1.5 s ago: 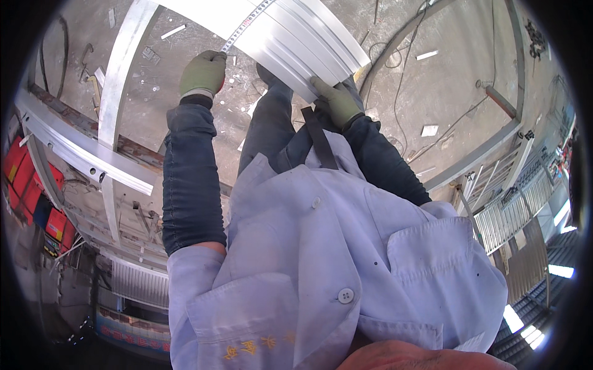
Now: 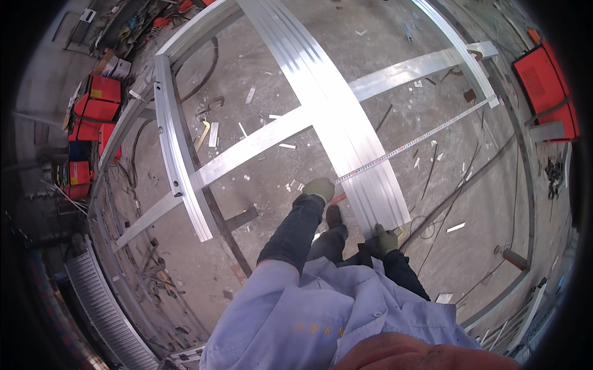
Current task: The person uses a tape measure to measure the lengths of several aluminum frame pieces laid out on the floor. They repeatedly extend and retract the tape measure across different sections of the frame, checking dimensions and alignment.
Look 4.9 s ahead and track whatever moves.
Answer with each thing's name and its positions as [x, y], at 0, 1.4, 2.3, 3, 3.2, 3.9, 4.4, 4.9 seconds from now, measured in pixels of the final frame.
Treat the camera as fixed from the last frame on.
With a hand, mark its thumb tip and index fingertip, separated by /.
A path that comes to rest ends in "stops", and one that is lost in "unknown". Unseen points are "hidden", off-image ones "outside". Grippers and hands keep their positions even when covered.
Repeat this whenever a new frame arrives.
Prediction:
red tape measure: [329, 191] [326, 190] [316, 195] [308, 197] [309, 197] [309, 198] [312, 205] [345, 236]
wide ribbed aluminum panel: [326, 102] [326, 107] [328, 124] [339, 137] [339, 137] [343, 141] [333, 118] [333, 118]
left hand: [331, 184]/[328, 186] [330, 186]/[325, 188] [322, 186]/[316, 185] [321, 183]/[315, 183] [322, 183]/[316, 184] [323, 183]/[317, 184] [326, 190]/[321, 191] [358, 222]/[356, 222]
right hand: [374, 230]/[378, 227] [412, 216]/[397, 212] [414, 213]/[398, 207] [415, 229]/[402, 224] [408, 213]/[395, 205] [408, 215]/[398, 206] [430, 231]/[417, 230] [434, 192]/[424, 182]

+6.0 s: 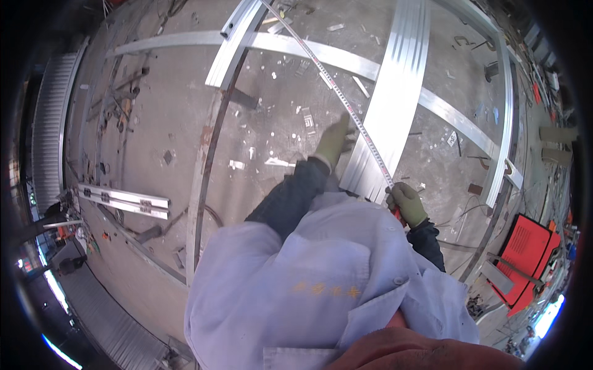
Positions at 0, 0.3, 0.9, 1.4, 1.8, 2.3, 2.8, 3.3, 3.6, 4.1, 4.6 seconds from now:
red tape measure: [398, 213] [416, 216] [439, 185] [430, 156] [423, 153] [419, 162] [417, 169] [417, 168] [422, 174] [416, 171] [414, 170]
wide ribbed aluminum panel: [400, 83] [400, 83] [400, 83] [400, 83] [386, 137] [386, 136] [387, 138] [384, 122] stops
narrow aluminum profile with holes: [239, 26] [239, 26] [239, 26] [239, 26] [239, 26] [239, 26] [239, 26] [239, 26] [239, 26] [289, 33] [287, 31]
left hand: [345, 116]/[350, 126] [300, 99]/[312, 102] [311, 104]/[325, 108] [349, 141]/[346, 144] [357, 140]/[353, 139] [364, 134]/[353, 132] [362, 145]/[354, 147] [281, 118]/[273, 121] [229, 95]/[209, 90] [219, 88]/[202, 79] [219, 88]/[202, 79]
right hand: [394, 188]/[389, 194] [405, 188]/[402, 194] [423, 160]/[422, 166] [415, 134]/[415, 135] [411, 132]/[413, 136] [405, 140]/[407, 142] [404, 145]/[405, 148] [406, 146]/[407, 150] [412, 153]/[412, 156] [409, 149]/[410, 155] [407, 148]/[408, 153]

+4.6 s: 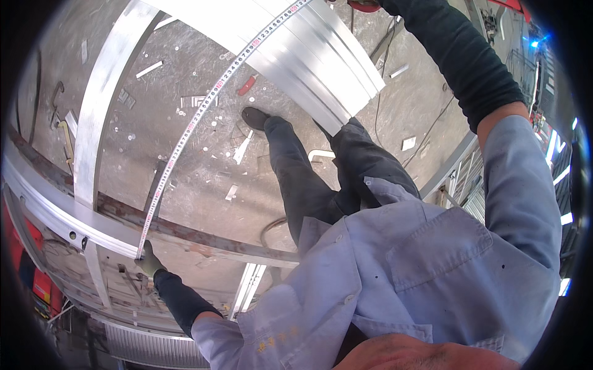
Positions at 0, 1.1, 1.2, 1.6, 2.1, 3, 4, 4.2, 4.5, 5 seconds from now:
red tape measure: [364, 5] [361, 9] [361, 9] [353, 4] [405, 56] [435, 202] [490, 157] [505, 136] [519, 106] [518, 64]
narrow aluminum profile with holes: [60, 213] [52, 217] [45, 213] stops
left hand: [146, 240]/[136, 256] [155, 241]/[143, 261] [166, 243]/[151, 263] [224, 225]/[200, 236] [239, 220]/[236, 199] [195, 266]/[204, 218] unknown
right hand: outside outside outside outside [362, 55]/[356, 51] [422, 209]/[413, 187] [494, 140]/[485, 131] [506, 113]/[497, 106] [516, 85]/[507, 82] [514, 42]/[508, 41]

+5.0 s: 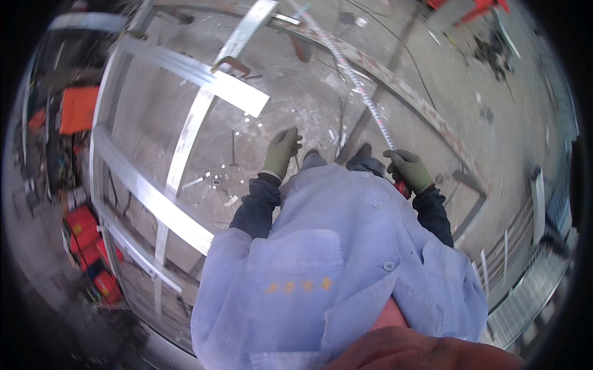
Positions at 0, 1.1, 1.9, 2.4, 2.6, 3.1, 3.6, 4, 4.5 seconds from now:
red tape measure: [403, 188] [395, 29] outside outside outside outside outside outside outside
left hand: [298, 131]/[300, 133] [283, 69]/[288, 76] [311, 26]/[310, 35] outside outside/[316, 0] outside outside outside outside
right hand: [393, 155]/[386, 157] [368, 7]/[368, 13] outside outside outside outside outside outside outside

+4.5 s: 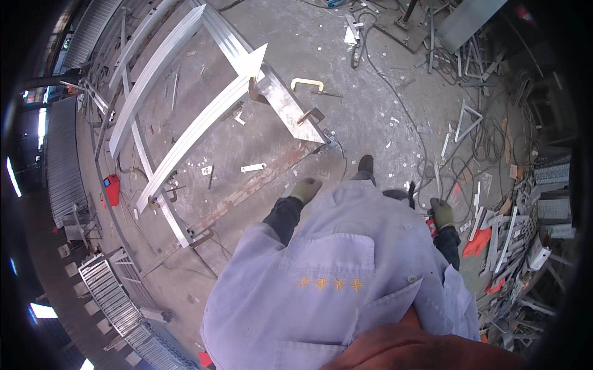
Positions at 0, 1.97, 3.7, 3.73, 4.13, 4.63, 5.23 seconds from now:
red tape measure: [432, 225] outside outside outside outside [246, 5] hidden
left hand: [319, 182]/[315, 184] outside outside outside outside [210, 4]/[216, 8] [206, 4]/[215, 8]
right hand: [432, 198]/[430, 201] outside outside outside outside [239, 9]/[240, 10] outside

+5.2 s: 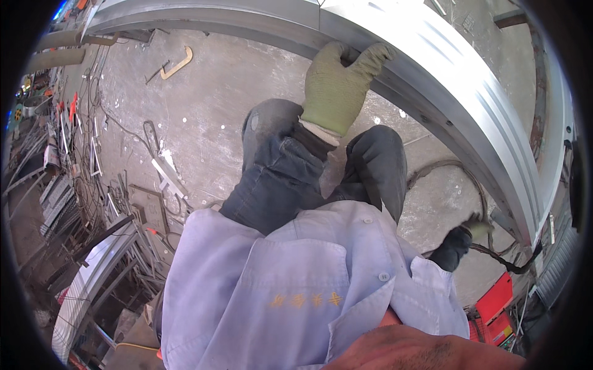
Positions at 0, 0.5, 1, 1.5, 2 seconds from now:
right hand: [493, 228]/[487, 217] [537, 237]/[540, 231] [541, 233]/[545, 227] [541, 240]/[544, 233] [542, 242]/[546, 234]

